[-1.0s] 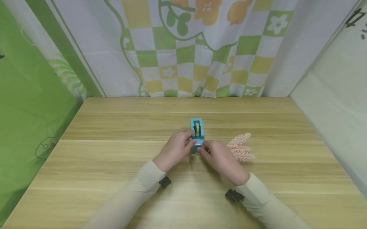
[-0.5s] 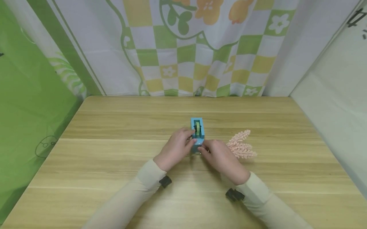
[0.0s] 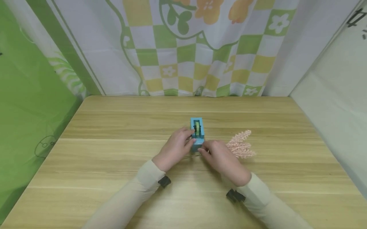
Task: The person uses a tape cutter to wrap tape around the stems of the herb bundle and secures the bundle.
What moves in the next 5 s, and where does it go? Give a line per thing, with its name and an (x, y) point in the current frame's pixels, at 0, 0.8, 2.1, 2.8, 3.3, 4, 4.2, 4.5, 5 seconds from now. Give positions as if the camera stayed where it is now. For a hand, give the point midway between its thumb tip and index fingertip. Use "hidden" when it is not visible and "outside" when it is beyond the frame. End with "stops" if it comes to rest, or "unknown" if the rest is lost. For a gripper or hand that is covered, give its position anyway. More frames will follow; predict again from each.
pink dried herb bundle: (239, 146) (248, 153) (250, 159) (248, 155) stops
left hand: (197, 135) (201, 156) stops

